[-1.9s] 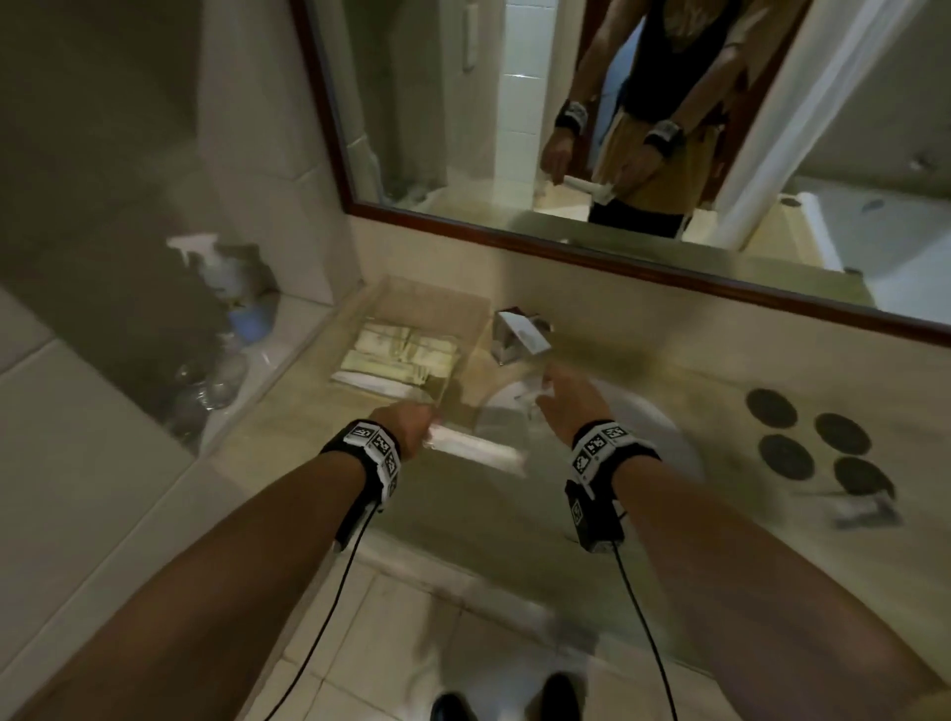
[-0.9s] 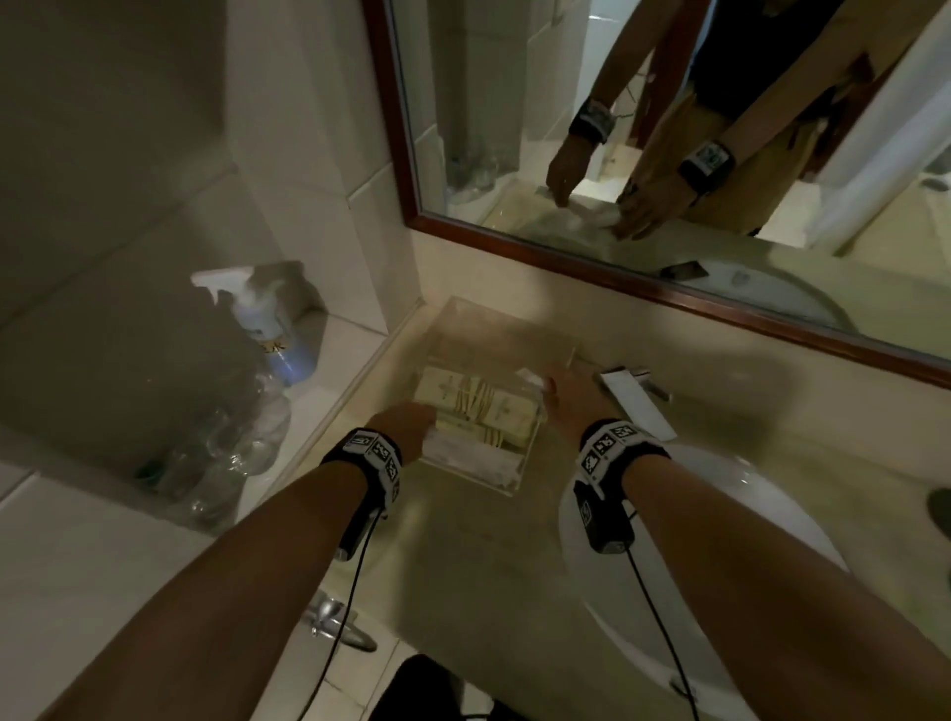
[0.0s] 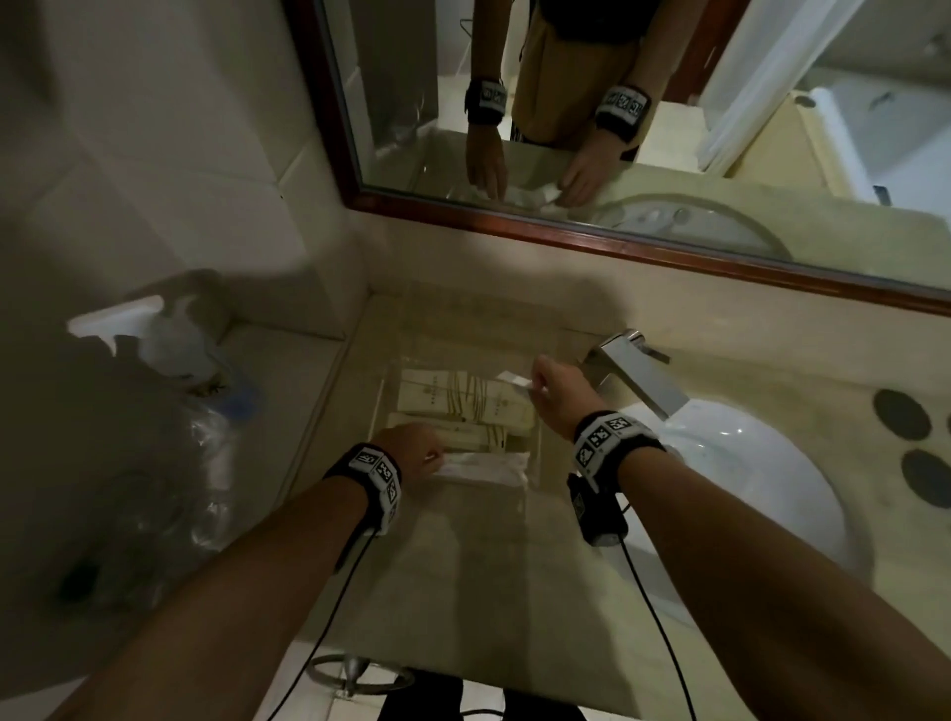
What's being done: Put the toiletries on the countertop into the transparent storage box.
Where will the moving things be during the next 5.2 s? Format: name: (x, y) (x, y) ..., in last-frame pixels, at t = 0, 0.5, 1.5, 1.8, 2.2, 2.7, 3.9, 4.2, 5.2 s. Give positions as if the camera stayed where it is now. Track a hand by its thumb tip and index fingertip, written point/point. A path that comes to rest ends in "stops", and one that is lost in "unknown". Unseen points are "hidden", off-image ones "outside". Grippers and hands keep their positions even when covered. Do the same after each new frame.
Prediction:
small white sachet: (516, 381) (490, 417) (482, 414) (485, 414) (486, 410) (489, 412) (496, 409) stops
left hand: (442, 459)/(429, 468) (436, 423)/(437, 415) (423, 426)/(435, 402) (433, 436)/(440, 422) (438, 424)/(439, 409) (432, 417)/(436, 405) (552, 405)/(541, 405) (742, 470)/(731, 462) outside
right hand: (534, 385)/(537, 391) (503, 430)/(496, 425) (496, 449)/(494, 427) (498, 447)/(499, 429) (506, 423)/(499, 409) (494, 432)/(499, 427) (634, 432)/(652, 450) (855, 525)/(880, 565) outside

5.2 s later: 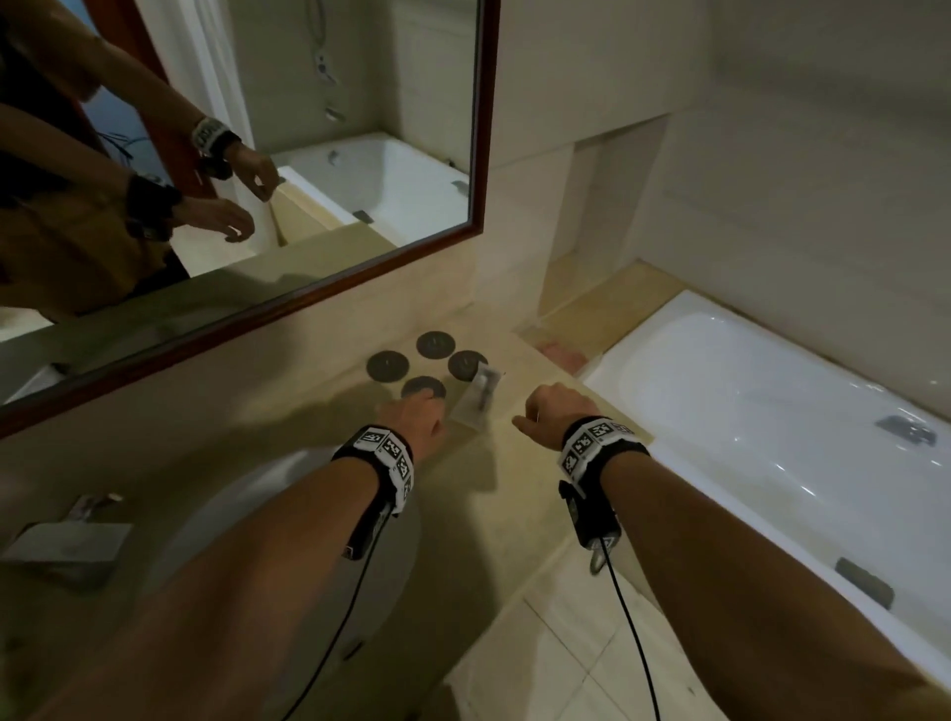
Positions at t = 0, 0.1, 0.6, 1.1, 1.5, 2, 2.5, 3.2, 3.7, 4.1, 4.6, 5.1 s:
translucent packet with dark razor: (478, 397) (478, 397) (478, 397) (486, 385) (482, 389) (378, 449) outside outside outside outside outside outside
left hand: (433, 426)/(429, 427) (425, 424)/(420, 423) (436, 401)/(431, 392) (483, 410)/(462, 390) (466, 406)/(459, 407) (336, 461)/(336, 454) outside outside outside outside outside outside
right hand: (513, 418)/(535, 424) (502, 417)/(522, 421) (497, 371)/(509, 368) (527, 375)/(538, 381) (510, 360)/(517, 365) (403, 381)/(414, 384) (166, 587)/(200, 573) outside outside outside outside outside

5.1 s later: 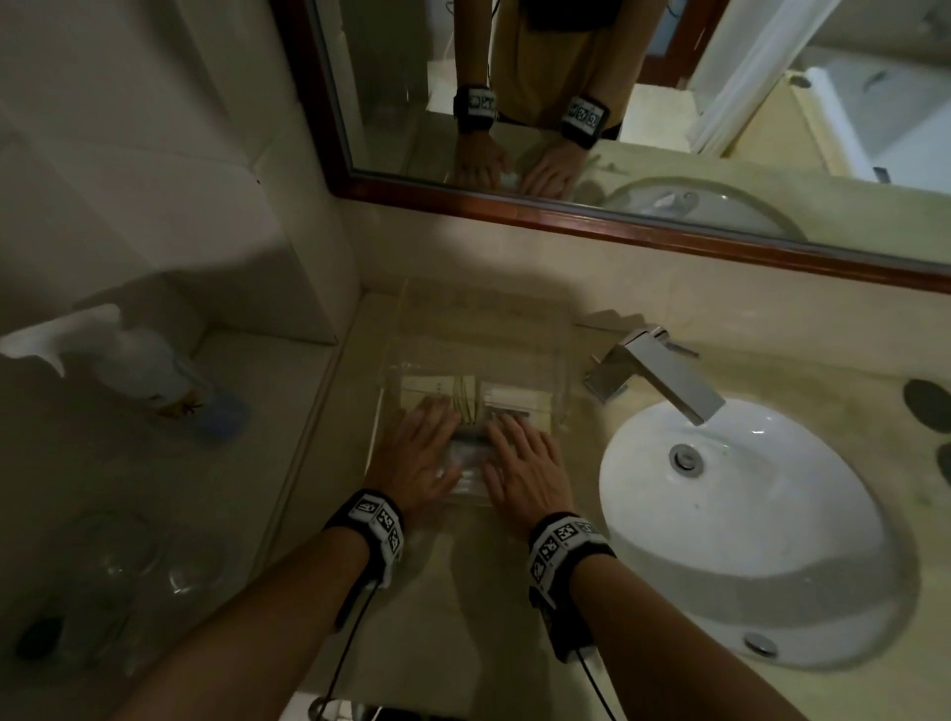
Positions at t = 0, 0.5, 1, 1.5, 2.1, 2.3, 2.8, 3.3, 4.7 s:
transparent storage box drawer: (470, 434) (470, 434) (470, 434) (470, 434) (470, 434) (470, 434) (469, 430) (475, 397) (479, 361)
left hand: (456, 465)/(453, 422) (441, 458)/(449, 417) (423, 458)/(430, 416) (465, 450)/(465, 401) (449, 483)/(439, 422) (442, 470)/(434, 412) (449, 490)/(448, 427) (452, 449)/(458, 404) (458, 403)/(465, 380)
right hand: (483, 463)/(488, 426) (487, 466)/(501, 419) (509, 471)/(516, 421) (472, 457)/(479, 413) (502, 470)/(506, 421) (506, 461)/(513, 413) (486, 502)/(494, 431) (502, 459)/(500, 405) (498, 414)/(506, 374)

